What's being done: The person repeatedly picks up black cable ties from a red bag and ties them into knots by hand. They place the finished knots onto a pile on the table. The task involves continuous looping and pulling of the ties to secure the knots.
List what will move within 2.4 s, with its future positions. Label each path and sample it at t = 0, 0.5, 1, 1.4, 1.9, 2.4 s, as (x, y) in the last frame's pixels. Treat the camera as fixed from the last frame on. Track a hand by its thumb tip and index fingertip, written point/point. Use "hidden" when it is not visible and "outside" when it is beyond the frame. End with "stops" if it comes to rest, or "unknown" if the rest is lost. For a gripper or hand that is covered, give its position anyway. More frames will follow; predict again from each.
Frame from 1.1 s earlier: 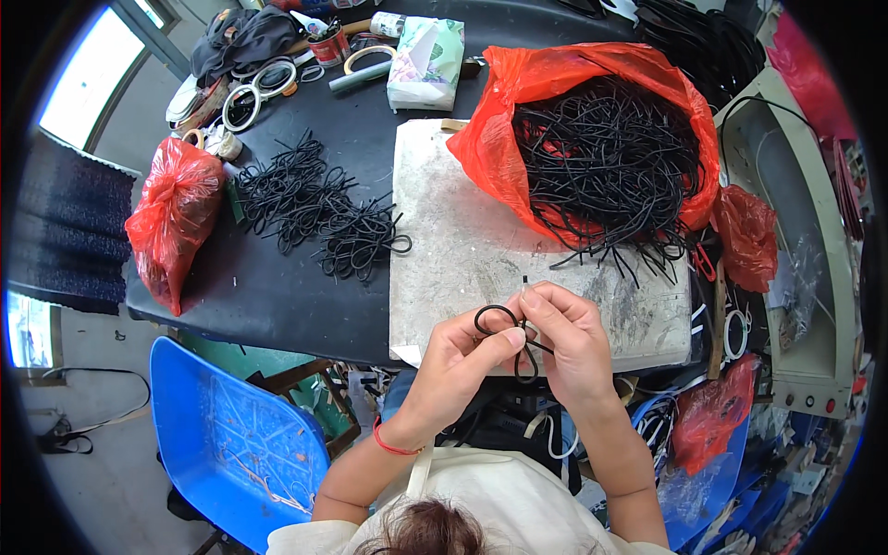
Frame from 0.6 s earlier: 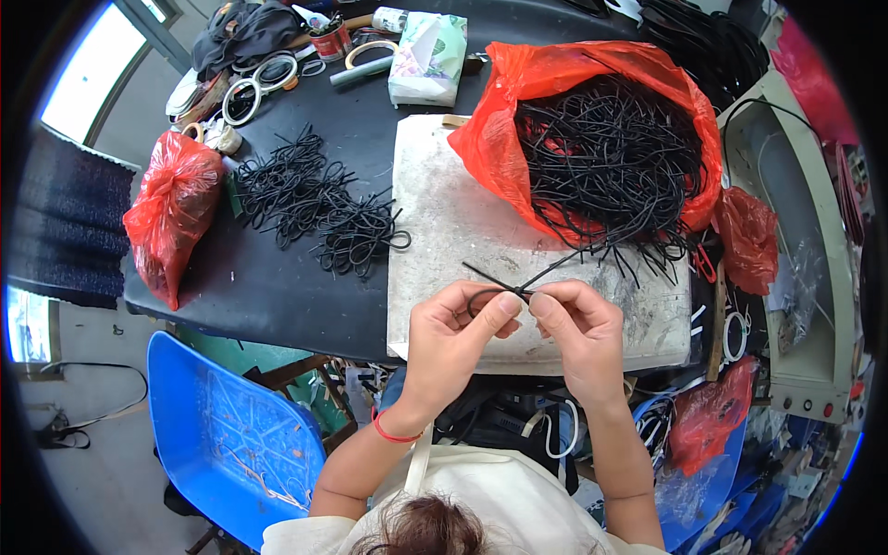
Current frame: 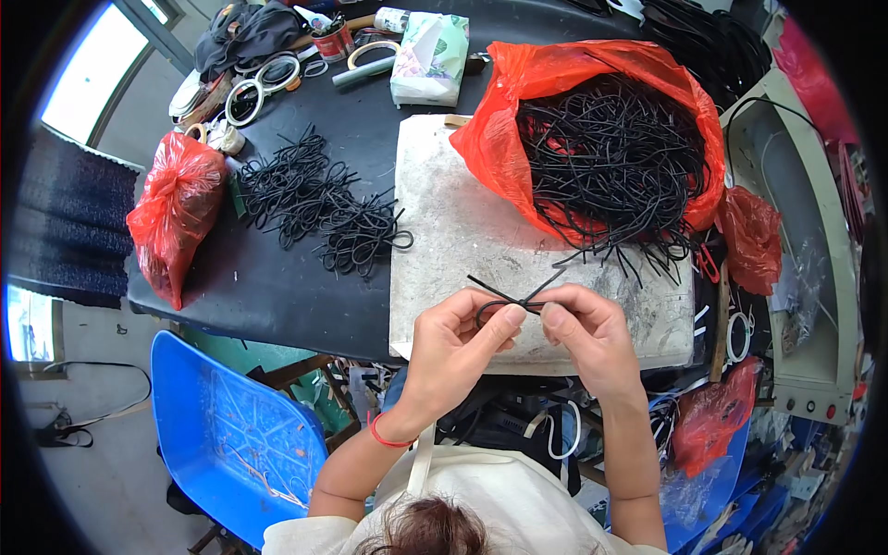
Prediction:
black cord tie: (524, 304) (543, 321) (524, 310) (525, 308) hidden hidden
black cord tie: hidden hidden hidden hidden (576, 261) (515, 326)
left hand: (516, 310)/(514, 310) (533, 338)/(537, 328) (468, 308)/(463, 301) (504, 324)/(509, 306) (481, 278)/(489, 251) (501, 340)/(501, 330)
right hand: (546, 309)/(533, 308) (558, 277)/(559, 314) (575, 281)/(585, 279) (547, 315)/(546, 293) (594, 271)/(589, 254) (554, 327)/(537, 305)

